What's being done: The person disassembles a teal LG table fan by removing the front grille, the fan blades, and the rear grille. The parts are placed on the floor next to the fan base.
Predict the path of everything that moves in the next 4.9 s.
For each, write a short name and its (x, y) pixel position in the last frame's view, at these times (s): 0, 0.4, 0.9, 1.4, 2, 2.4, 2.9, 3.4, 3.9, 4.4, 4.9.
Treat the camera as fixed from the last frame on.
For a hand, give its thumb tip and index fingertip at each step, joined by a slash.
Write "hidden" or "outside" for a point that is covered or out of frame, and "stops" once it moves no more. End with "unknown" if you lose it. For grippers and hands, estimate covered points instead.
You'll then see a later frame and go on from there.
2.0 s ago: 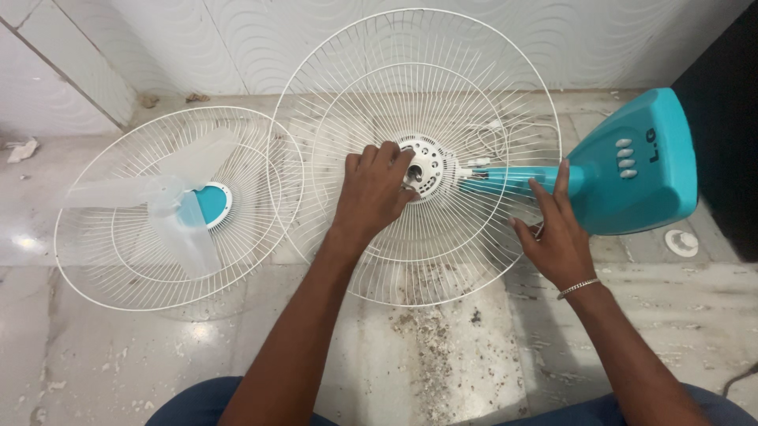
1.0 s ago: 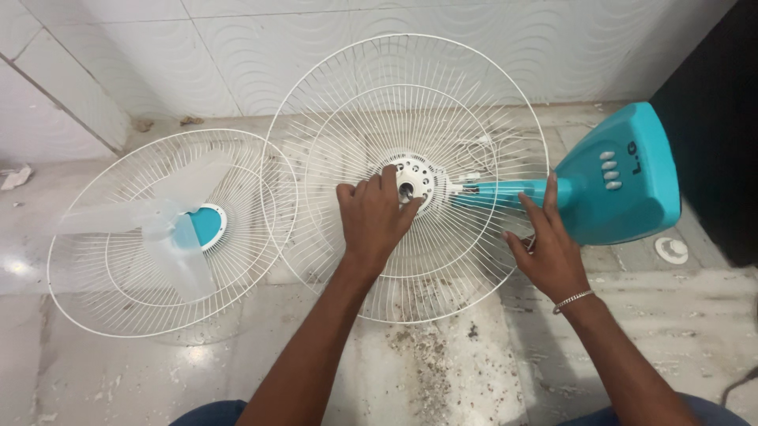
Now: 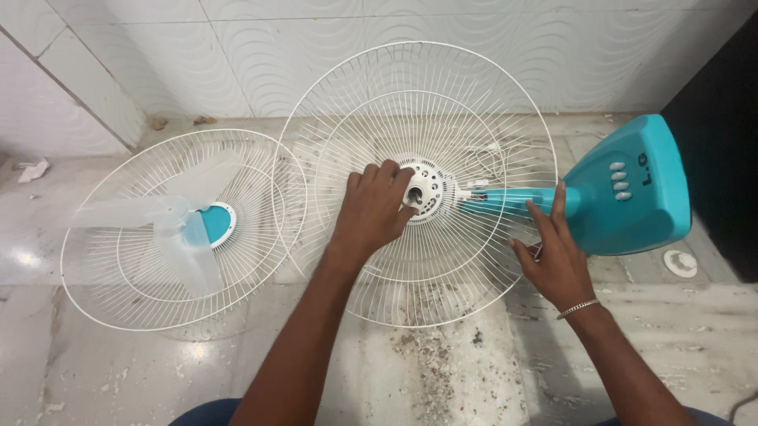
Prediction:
left hand: (413, 213)/(408, 175) (416, 213)/(425, 178) (431, 198)/(399, 179) (404, 202)/(402, 182) (398, 199)/(393, 193) (399, 198)/(401, 183) (424, 210)/(416, 178) (410, 215)/(405, 177) (430, 209)/(397, 196) (411, 211)/(417, 176) (431, 202)/(394, 187)

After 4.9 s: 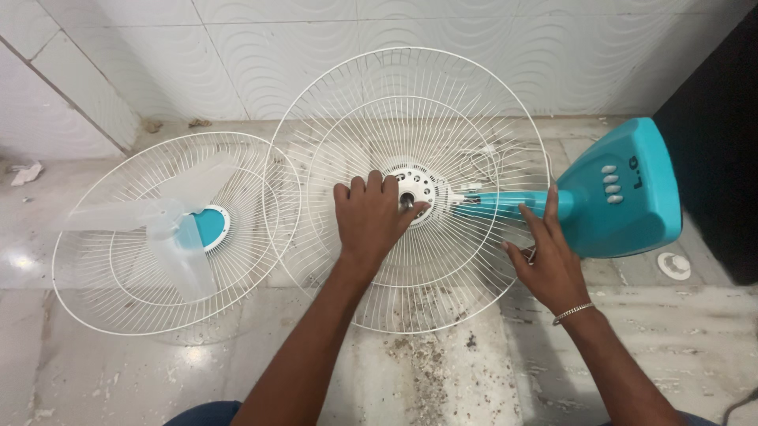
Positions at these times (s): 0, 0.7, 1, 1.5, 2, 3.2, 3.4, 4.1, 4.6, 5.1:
left hand: (426, 206)/(389, 191) (419, 215)/(408, 188) (428, 208)/(391, 189) (408, 220)/(419, 174) (422, 218)/(408, 171) (408, 221)/(420, 184) (412, 216)/(416, 183) (424, 212)/(398, 200) (404, 219)/(408, 187) (417, 217)/(397, 201)

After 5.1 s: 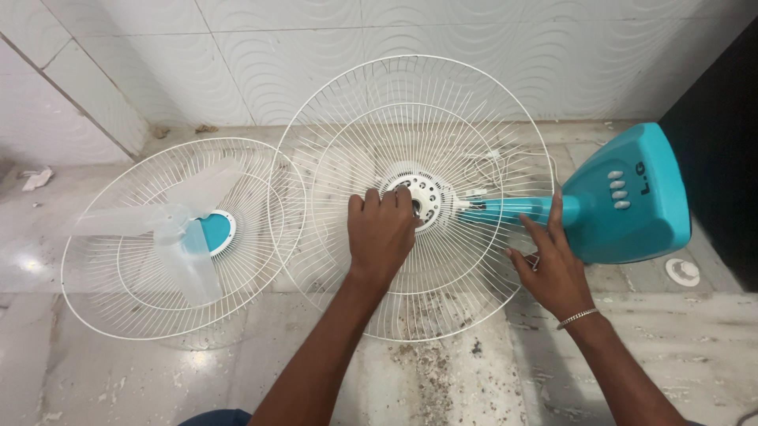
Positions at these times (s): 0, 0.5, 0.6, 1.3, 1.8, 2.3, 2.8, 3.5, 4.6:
white plastic grille lock nut: (413, 207) (411, 205) (411, 205) (412, 207) (408, 207) (410, 208) (412, 208) (412, 208) (411, 235)
white wire rear fan grille: (412, 198) (412, 198) (412, 198) (412, 198) (412, 198) (409, 201) (409, 201) (411, 202) (401, 233)
left hand: (420, 220)/(401, 204) (411, 221)/(408, 189) (421, 217)/(398, 194) (413, 224)/(420, 191) (411, 223)/(416, 189) (426, 224)/(399, 191) (416, 226)/(401, 186) (425, 229)/(402, 194) (432, 246)/(411, 205)

